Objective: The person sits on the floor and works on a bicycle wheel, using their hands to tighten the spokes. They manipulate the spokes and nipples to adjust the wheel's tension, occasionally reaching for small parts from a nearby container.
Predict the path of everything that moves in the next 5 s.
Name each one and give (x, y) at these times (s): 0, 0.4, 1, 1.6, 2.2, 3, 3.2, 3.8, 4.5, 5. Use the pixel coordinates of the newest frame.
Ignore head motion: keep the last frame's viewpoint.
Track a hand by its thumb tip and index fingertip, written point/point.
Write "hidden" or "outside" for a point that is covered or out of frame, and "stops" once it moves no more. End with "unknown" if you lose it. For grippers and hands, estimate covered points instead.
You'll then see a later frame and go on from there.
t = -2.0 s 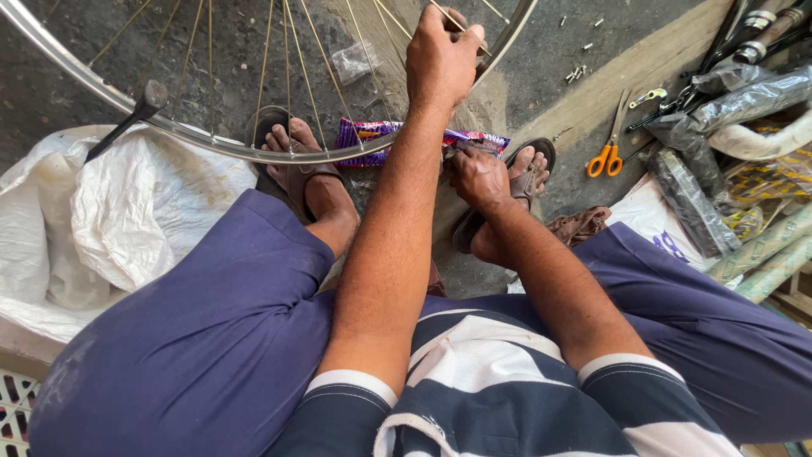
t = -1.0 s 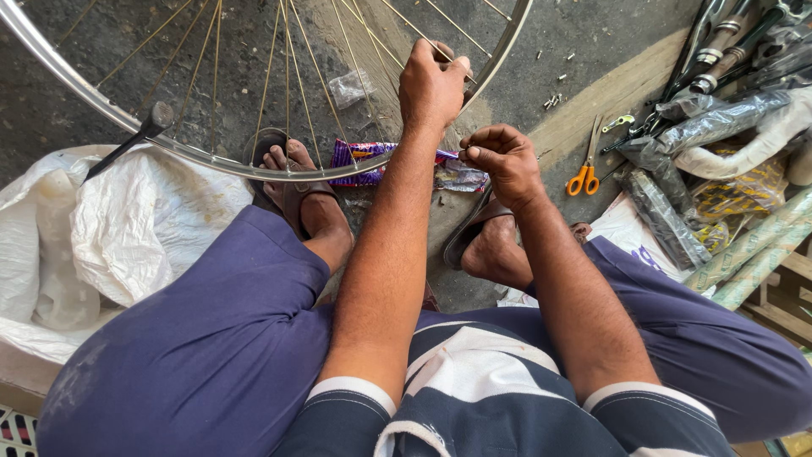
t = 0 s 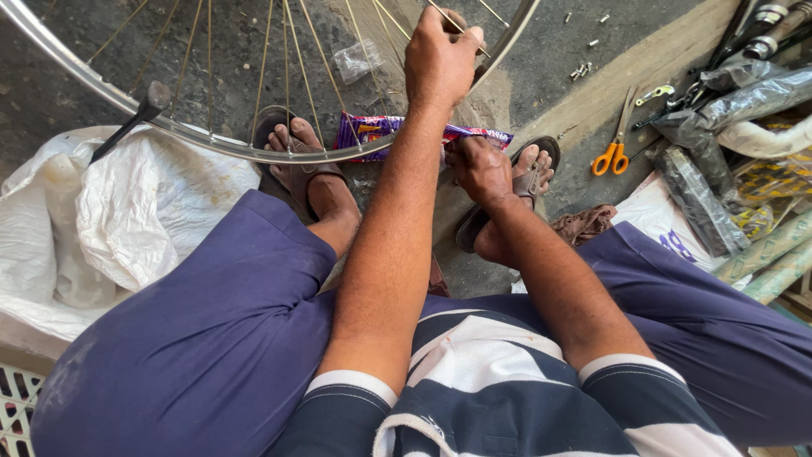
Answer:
spoked bicycle wheel: (269, 57) (270, 55) (274, 49) (277, 48) (283, 45) (281, 44) (274, 49) stops
purple foil wrapper: (400, 140) (439, 148) (439, 148) (439, 148) (442, 147) (438, 159) (434, 157) (377, 173) (380, 160) (379, 158)
right hand: (454, 154)/(459, 149) (457, 159)/(462, 158) (399, 203)/(388, 178) (395, 191)/(380, 162) (395, 212)/(385, 177) (396, 231)/(381, 198) (389, 246)/(372, 213) (455, 159)/(459, 153) (438, 165)/(459, 137) (452, 158)/(457, 143)

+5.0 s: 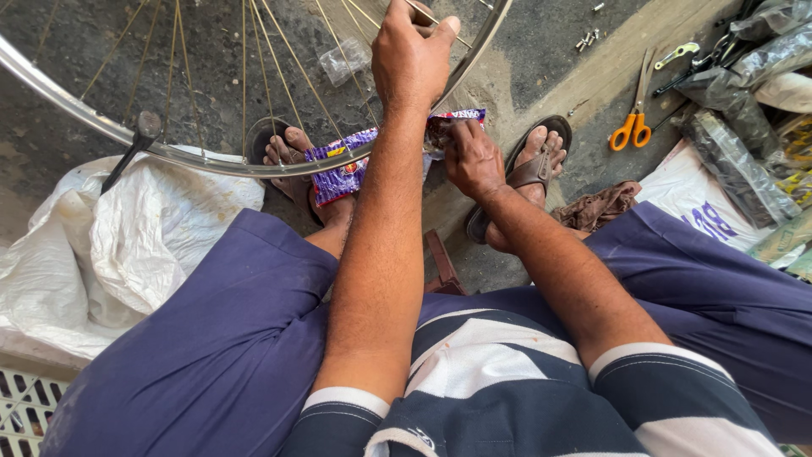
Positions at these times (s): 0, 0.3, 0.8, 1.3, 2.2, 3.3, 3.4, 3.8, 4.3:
spoked bicycle wheel: (247, 63) (251, 64) (248, 68) (246, 67) (243, 63) (227, 16) (226, 17) (234, 28) (248, 68)
purple foil wrapper: (370, 157) (372, 153) (372, 140) (371, 148) stops
left hand: (453, 21)/(428, 22) (454, 23)/(428, 24) (453, 23)/(426, 23) (452, 22)/(422, 20) (448, 22)/(434, 17) (457, 23)/(446, 18) (457, 23)/(446, 18) (460, 25)/(449, 23) (463, 19)/(452, 16)
right hand: (448, 148)/(452, 132) (422, 145)/(425, 141) (446, 141)/(443, 136) (450, 146)/(446, 140) (461, 135)/(459, 120) (485, 54)/(504, 47) (487, 54)/(504, 50) (486, 51)/(499, 50) (498, 34)/(495, 37)

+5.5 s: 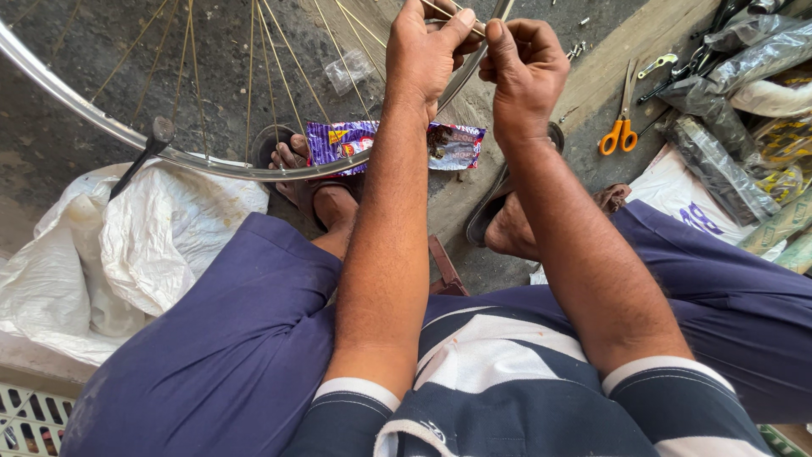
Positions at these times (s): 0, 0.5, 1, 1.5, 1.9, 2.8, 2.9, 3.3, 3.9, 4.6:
spoked bicycle wheel: (254, 66) (254, 64) (256, 66) (255, 68) (255, 72) (248, 77) (249, 78) (250, 79) (248, 81) (247, 41)
left hand: (466, 12)/(456, 13) (466, 11)/(456, 12) (468, 13)/(457, 14) (468, 11)/(462, 11) (470, 11)/(464, 13) (462, 18)/(455, 18) (462, 17)/(455, 17) (461, 20)/(453, 19) (456, 20)/(449, 21) (454, 27)/(442, 22)
right hand: (495, 30)/(497, 35) (491, 40)/(497, 38) (506, 20)/(494, 56) (504, 18)/(494, 51) (507, 18)/(494, 56) (439, 149)/(439, 142) (433, 147)/(429, 142) (431, 148)/(437, 143) (443, 148)/(442, 140) (433, 153)/(435, 146)

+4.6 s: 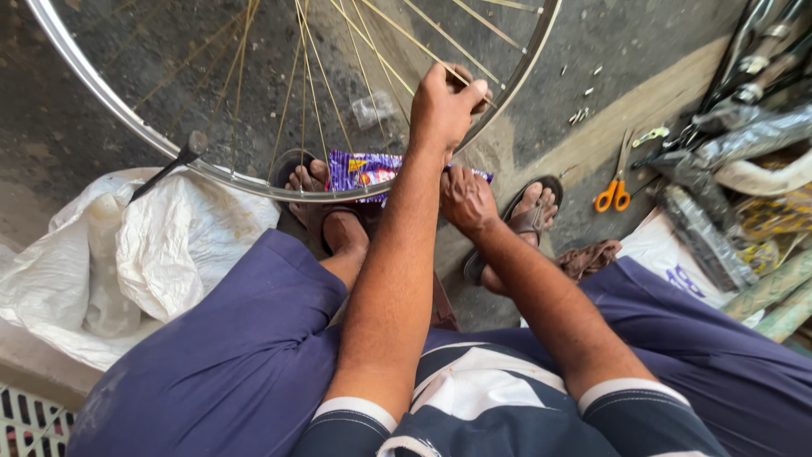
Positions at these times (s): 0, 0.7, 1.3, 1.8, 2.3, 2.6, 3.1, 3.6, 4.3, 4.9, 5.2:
spoked bicycle wheel: (294, 74) (289, 61) (292, 92) (300, 106) (301, 103) (295, 86) (293, 60) stops
right hand: (445, 190)/(448, 183) (524, 124)/(523, 113) (481, 167)/(477, 159) (472, 185)/(472, 175) (469, 178)/(471, 177) (495, 154)/(499, 147) (531, 120)/(523, 110) (520, 115)/(521, 103) (518, 113)/(517, 101) (528, 96)/(506, 114) (530, 90)/(507, 118)

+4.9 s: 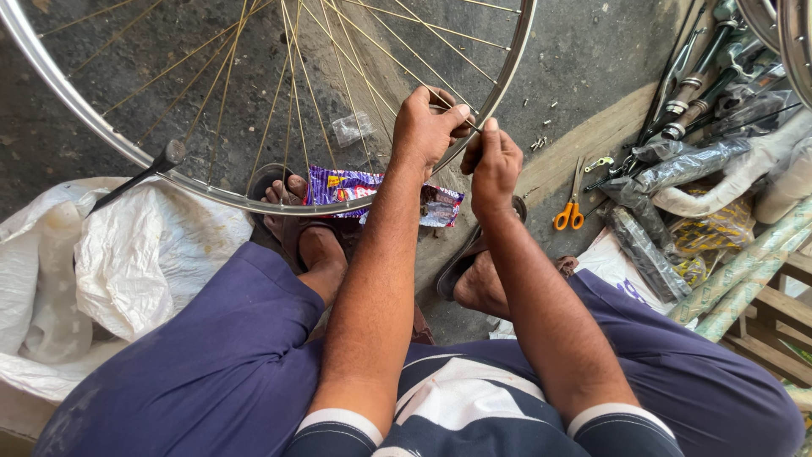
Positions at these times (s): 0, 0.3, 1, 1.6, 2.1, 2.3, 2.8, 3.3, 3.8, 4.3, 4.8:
spoked bicycle wheel: (269, 81) (264, 78) (265, 73) (274, 122) (279, 134) (279, 133) (285, 142) (283, 105) (265, 107) (269, 117) (267, 117)
left hand: (463, 109)/(452, 104) (463, 108)/(453, 102) (465, 105)/(455, 100) (463, 106)/(451, 101) (466, 114)/(463, 116) (459, 116)/(453, 114) (452, 122)/(446, 121) (417, 123)/(412, 119) (445, 119)/(439, 117) (450, 111)/(447, 118) (455, 114)/(448, 121)
right hand: (492, 124)/(472, 140) (493, 119)/(473, 144) (486, 117)/(478, 139) (473, 133)/(472, 132) (488, 119)/(476, 142) (481, 126)/(474, 133) (470, 137)/(459, 153) (432, 147)/(434, 145) (455, 144)/(449, 149) (452, 141)/(462, 140) (466, 142)/(473, 141)

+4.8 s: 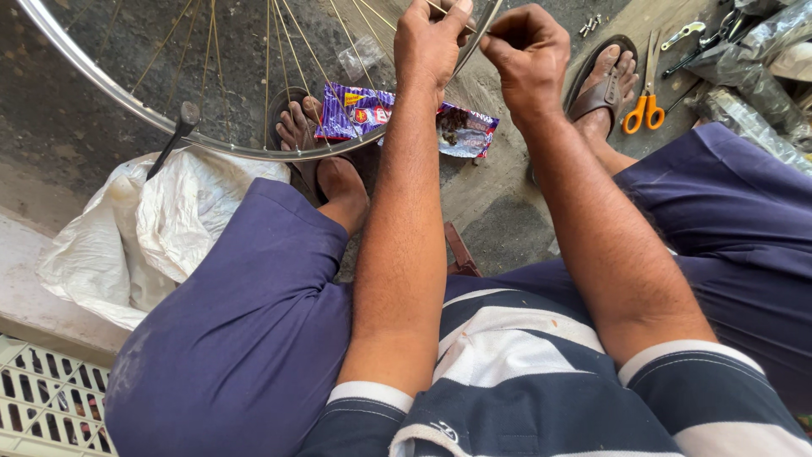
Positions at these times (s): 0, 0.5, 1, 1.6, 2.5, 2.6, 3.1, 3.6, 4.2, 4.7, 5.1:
spoked bicycle wheel: (256, 57) outside outside outside outside outside (254, 4) (259, 11) stops
small silver spoke nipple: hidden hidden hidden hidden hidden hidden (505, 17) (490, 25) hidden hidden hidden
left hand: (467, 3)/(461, 17) outside outside/(439, 10) (476, 5)/outside outside outside outside outside outside stops
right hand: (483, 37)/(492, 33) (478, 132)/(475, 116) (478, 93)/(484, 88) outside (540, 31)/(542, 18) (537, 19)/(539, 2) (512, 24)/(532, 1) (491, 25)/(511, 6) (492, 28)/(509, 12) (490, 29)/(507, 16) (487, 36)/(490, 18)

